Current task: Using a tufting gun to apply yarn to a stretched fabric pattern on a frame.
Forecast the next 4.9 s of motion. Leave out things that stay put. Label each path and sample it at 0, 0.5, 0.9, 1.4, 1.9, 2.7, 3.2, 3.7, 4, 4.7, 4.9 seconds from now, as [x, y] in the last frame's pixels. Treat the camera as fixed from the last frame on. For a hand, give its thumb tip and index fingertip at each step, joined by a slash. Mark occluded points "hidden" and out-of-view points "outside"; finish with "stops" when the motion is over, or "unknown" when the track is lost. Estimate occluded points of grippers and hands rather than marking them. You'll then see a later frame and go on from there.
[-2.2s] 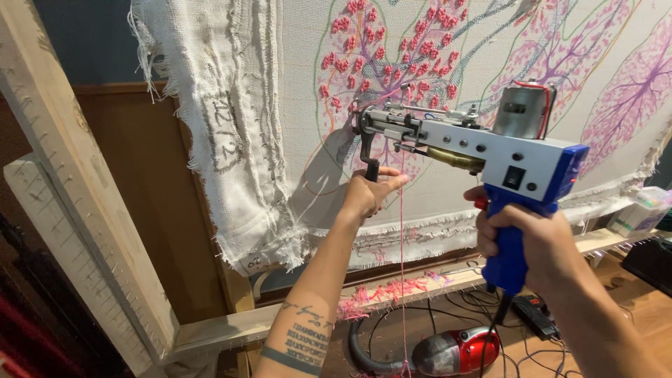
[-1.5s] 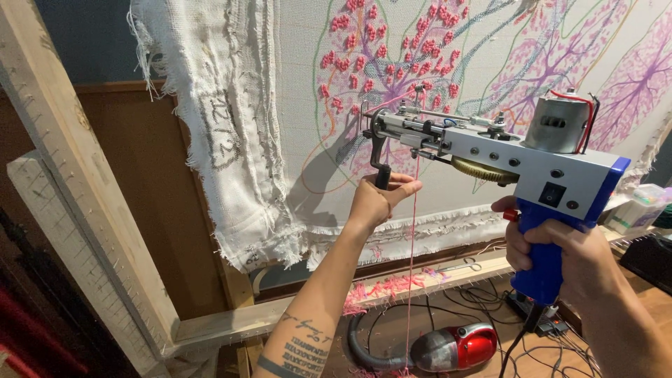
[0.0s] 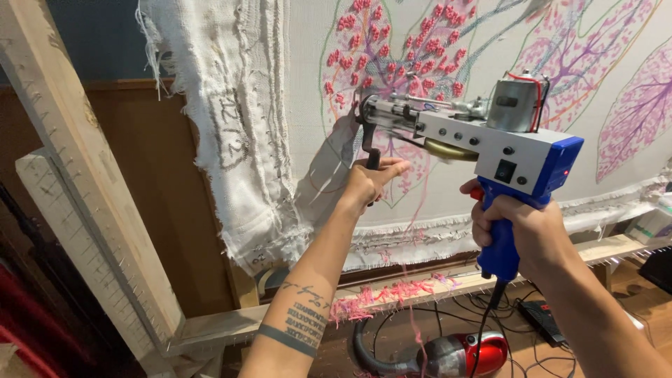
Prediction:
blue and silver tufting gun: [485, 145] [537, 156] [566, 154] [586, 153] [550, 156] [508, 148] [483, 144] [519, 145] [557, 154] [530, 153] [522, 146]
pink yarn strand: [407, 236] [422, 243] [428, 248] [426, 243] [417, 249] [415, 242] [408, 235] [422, 238] [437, 241] [430, 243] [427, 240]
left hand: [406, 168]/[404, 165] [432, 182]/[439, 182] [441, 192]/[441, 193] [442, 192]/[435, 194] [429, 207]/[422, 207] [419, 188]/[413, 191] [411, 172]/[409, 173] [424, 178]/[430, 168] [440, 183]/[447, 182] [434, 184]/[437, 181] [431, 179]/[431, 177]
right hand: [493, 219]/[469, 191] [562, 235]/[522, 199] [595, 246]/[554, 198] [608, 245]/[559, 199] [578, 236]/[533, 204] [529, 222]/[497, 194] [492, 217]/[475, 194] [538, 222]/[506, 188] [584, 240]/[538, 199] [559, 231]/[519, 199] [549, 226]/[513, 192]

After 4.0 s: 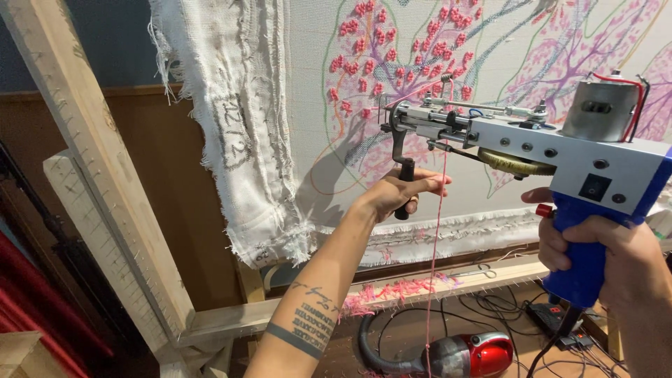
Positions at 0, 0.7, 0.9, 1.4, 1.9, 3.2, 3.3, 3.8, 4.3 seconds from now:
blue and silver tufting gun: [551, 153] [525, 152] [517, 146] [484, 152] [480, 139] [544, 154] [540, 152] [510, 143] [482, 134]
pink yarn strand: [436, 239] [430, 241] [428, 238] [416, 234] [425, 231] [416, 242] [417, 242] [412, 242] [404, 237]
left hand: [438, 183]/[446, 182] [433, 184]/[437, 181] [430, 179]/[432, 177] [414, 174]/[419, 169] [411, 164]/[412, 162] [440, 191]/[446, 195] [436, 191]/[441, 194] [429, 179]/[432, 184] [417, 159]/[417, 164]
right hand: [575, 237]/[532, 198] [551, 228]/[513, 197] [542, 223]/[508, 191] [503, 217]/[483, 189] [495, 205]/[481, 183] [573, 231]/[534, 198] [570, 229]/[531, 196] [531, 218]/[515, 183] [499, 207]/[484, 179]

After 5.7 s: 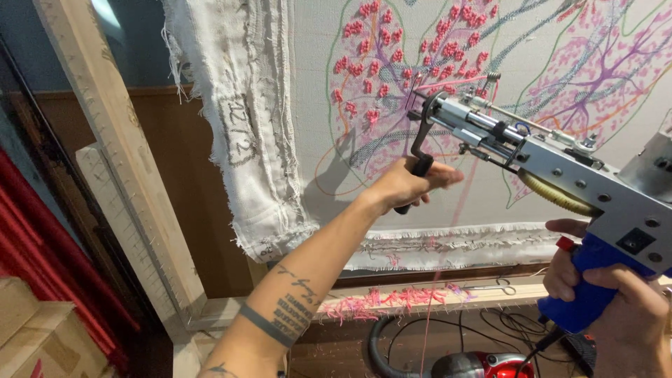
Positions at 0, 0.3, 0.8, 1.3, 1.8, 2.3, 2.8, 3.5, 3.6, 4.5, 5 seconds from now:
blue and silver tufting gun: [572, 181] [574, 179] [585, 182] [576, 186] [573, 189] [545, 196] [531, 192] [510, 193] [507, 193] [528, 193] [504, 185]
pink yarn strand: [446, 247] [466, 245] [479, 249] [468, 249] [461, 251] [449, 259] [438, 257] [432, 253] stops
left hand: [456, 180]/[456, 180] [381, 134]/[371, 120] [366, 125]/[370, 121] [383, 154]/[370, 153] [371, 124]/[372, 125] [388, 177]/[384, 170] [409, 177]/[390, 170] [420, 184]/[416, 192] [423, 185]/[419, 193] [436, 193]/[435, 196] [431, 181]/[427, 190]
right hand: [595, 274]/[554, 222] [594, 271]/[555, 218] [603, 275]/[559, 222] [595, 280]/[565, 221] [588, 280]/[555, 224] [568, 282]/[547, 220] [552, 275]/[531, 218] [527, 269]/[515, 219] [524, 272]/[505, 222] [547, 270]/[522, 223] [521, 266]/[501, 218]

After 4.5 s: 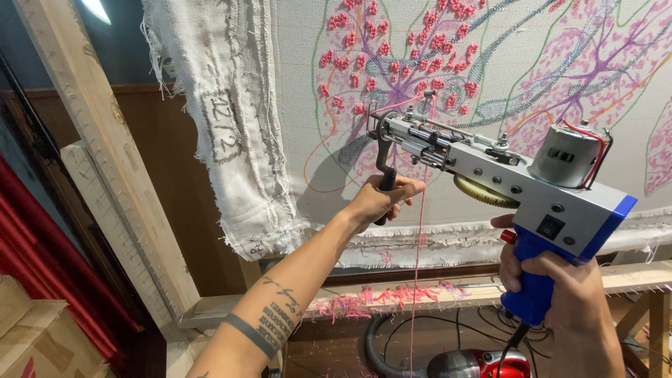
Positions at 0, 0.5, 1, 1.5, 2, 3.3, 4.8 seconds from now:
blue and silver tufting gun: [511, 187] [488, 179] [467, 169] [467, 165] [527, 186] [538, 196] [560, 197]
pink yarn strand: [418, 250] [415, 246] [404, 242] [417, 242] [424, 244] [421, 252] [449, 262]
left hand: [421, 187]/[422, 191] [416, 176]/[414, 184] [408, 160]/[406, 174] [405, 163]/[410, 164] [425, 183]/[434, 188] [433, 206]/[430, 204] [367, 91]/[369, 93]
right hand: [527, 265]/[504, 217] [502, 261]/[484, 213] [478, 237]/[466, 204] [473, 238]/[467, 195] [545, 271]/[532, 210] [555, 285]/[534, 224] [584, 292]/[573, 212]

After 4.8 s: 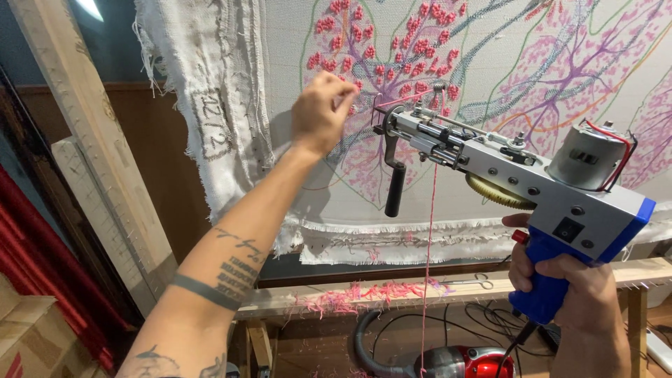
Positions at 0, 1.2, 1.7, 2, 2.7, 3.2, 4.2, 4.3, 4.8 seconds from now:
blue and silver tufting gun: [527, 188] [491, 184] [459, 169] [443, 160] [475, 170] [498, 180] [482, 173] [477, 170] [455, 157]
pink yarn strand: [428, 250] [409, 246] [396, 240] [385, 234] [398, 231] [397, 230] [390, 236] stops
left hand: [353, 91]/[356, 92] [391, 176]/[378, 183] [373, 164]/[381, 177] [368, 160]/[377, 173] [393, 161]/[413, 167] [413, 180]/[416, 187] [402, 188]/[412, 184] [401, 186]/[409, 183] [400, 166]/[402, 168]
right hand: [548, 274]/[539, 201] [504, 257]/[486, 210] [463, 237]/[462, 193] [443, 227]/[440, 187] [483, 245]/[485, 184] [509, 256]/[494, 207] [489, 249]/[466, 204] [483, 246]/[463, 204] [456, 228]/[439, 195]

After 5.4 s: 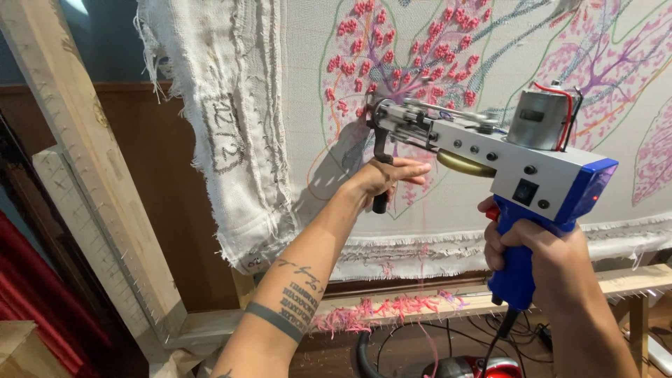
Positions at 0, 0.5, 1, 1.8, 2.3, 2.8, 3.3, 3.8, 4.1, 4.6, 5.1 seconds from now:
blue and silver tufting gun: [497, 160] [548, 196] [571, 194] [616, 198] [619, 203] [623, 204] [576, 211] [519, 226] [509, 222] [511, 223] [476, 204]
pink yarn strand: [423, 244] [437, 248] [443, 253] [500, 263] [489, 268] [508, 269] [452, 271] [401, 270] [392, 274] [399, 272] [376, 288]
left hand: [426, 171]/[427, 171] [452, 191]/[427, 194] [425, 165]/[403, 183] [382, 133]/[376, 127] [370, 117]/[367, 114] [390, 161]/[372, 164] [434, 218]/[437, 207] [404, 230]/[409, 230] [398, 237]/[400, 234] [397, 227]/[409, 230] [380, 238]/[392, 234]
right hand: [511, 240]/[494, 202] [568, 288]/[532, 232] [599, 288]/[566, 227] [644, 305]/[632, 216] [645, 311]/[632, 224] [650, 308]/[647, 221] [612, 293]/[556, 243] [551, 284]/[525, 236] [537, 274]/[501, 225] [535, 277]/[501, 235] [499, 193]/[545, 131]

